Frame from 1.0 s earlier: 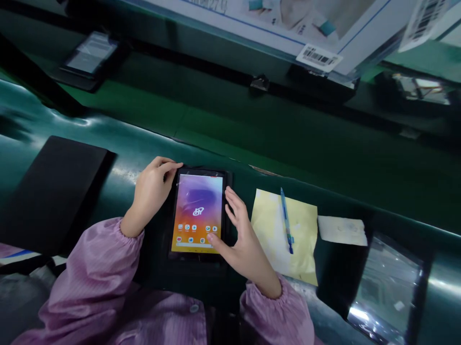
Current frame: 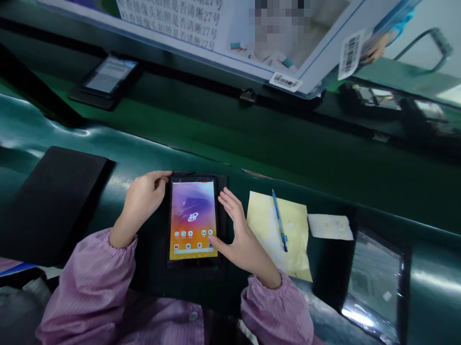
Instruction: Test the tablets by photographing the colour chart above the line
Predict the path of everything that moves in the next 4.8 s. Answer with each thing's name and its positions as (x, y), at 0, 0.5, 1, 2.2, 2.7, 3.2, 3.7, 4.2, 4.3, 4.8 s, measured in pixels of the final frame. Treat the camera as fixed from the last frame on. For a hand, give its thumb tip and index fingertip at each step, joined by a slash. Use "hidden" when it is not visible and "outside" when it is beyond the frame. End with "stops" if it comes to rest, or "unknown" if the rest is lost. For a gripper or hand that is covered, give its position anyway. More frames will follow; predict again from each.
left hand: (161, 180)/(171, 175) (162, 183)/(173, 175) (164, 177)/(171, 169) (161, 281)/(105, 246) (160, 295)/(91, 268) (160, 299)/(88, 280) (163, 305)/(87, 292) (165, 306)/(86, 295) (166, 304)/(82, 294) (164, 305)/(58, 313)
right hand: (210, 233)/(220, 193) (214, 231)/(223, 194) (223, 209)/(213, 203) unknown

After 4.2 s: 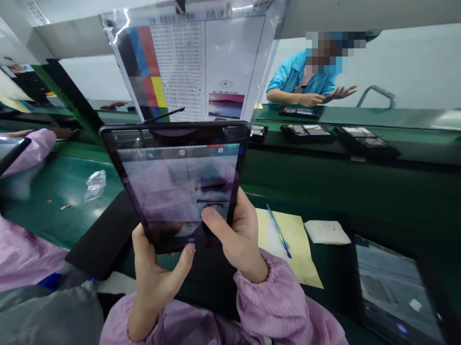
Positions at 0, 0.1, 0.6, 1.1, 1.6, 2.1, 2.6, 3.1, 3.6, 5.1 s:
black tablet: (180, 187) (180, 187) (184, 188) (185, 188) (185, 187) (187, 186) (186, 209) (202, 242) (199, 241) hidden
folded white cloth: (327, 232) (327, 232) (327, 232) (327, 232) (327, 232) (327, 232) (327, 232) (323, 235) (258, 213) (221, 202)
right hand: (201, 204)/(204, 185) (201, 204)/(205, 184) (201, 203)/(205, 184) (201, 203)/(206, 185) (201, 204)/(207, 185) (211, 195)/(208, 177) (209, 197)/(201, 187) (316, 232)/(340, 233) (259, 219)/(267, 213) (229, 206)/(219, 204)

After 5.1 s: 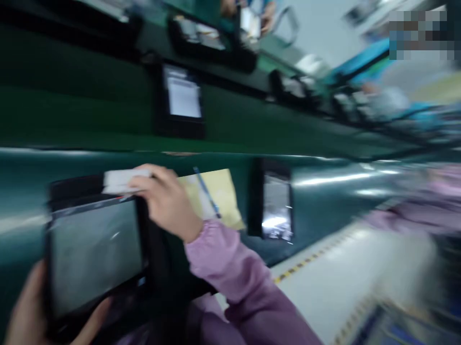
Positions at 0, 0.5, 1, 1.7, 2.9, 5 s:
black tablet: hidden hidden (114, 256) (110, 245) (139, 235) (149, 231)
black foam pad: (104, 244) (104, 244) (104, 244) (104, 244) (148, 227) (156, 217)
folded white cloth: (125, 181) (162, 173) (195, 166) (234, 175) stops

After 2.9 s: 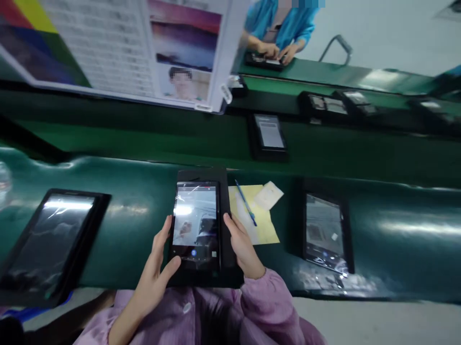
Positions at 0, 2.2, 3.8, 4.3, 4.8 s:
black tablet: (196, 223) (199, 226) (214, 217) stops
black foam pad: (204, 217) (205, 217) (217, 208) stops
black tablet: (269, 132) hidden (147, 228) (139, 231) (141, 233)
black foam pad: (268, 140) hidden (160, 231) (148, 237) (157, 235)
left hand: (176, 250)/(168, 220) (180, 222)/(175, 217) (115, 222)/(129, 219) (103, 219)/(111, 207) (110, 202)/(117, 196)

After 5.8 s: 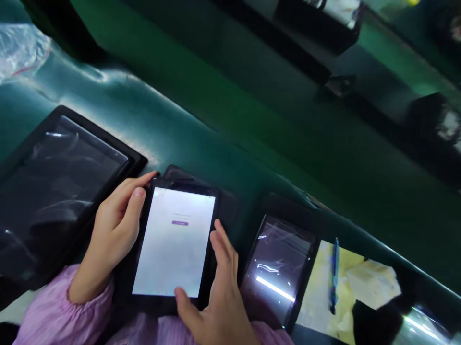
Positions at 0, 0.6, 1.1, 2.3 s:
black tablet: (174, 244) (172, 240) (170, 249) (166, 265)
left hand: (142, 187)/(153, 175) (142, 187)/(154, 172) (139, 191)/(149, 174) (122, 214)/(130, 177)
right hand: (184, 288)/(211, 233) (196, 287)/(210, 231) (191, 285)/(214, 235) (186, 287)/(226, 232)

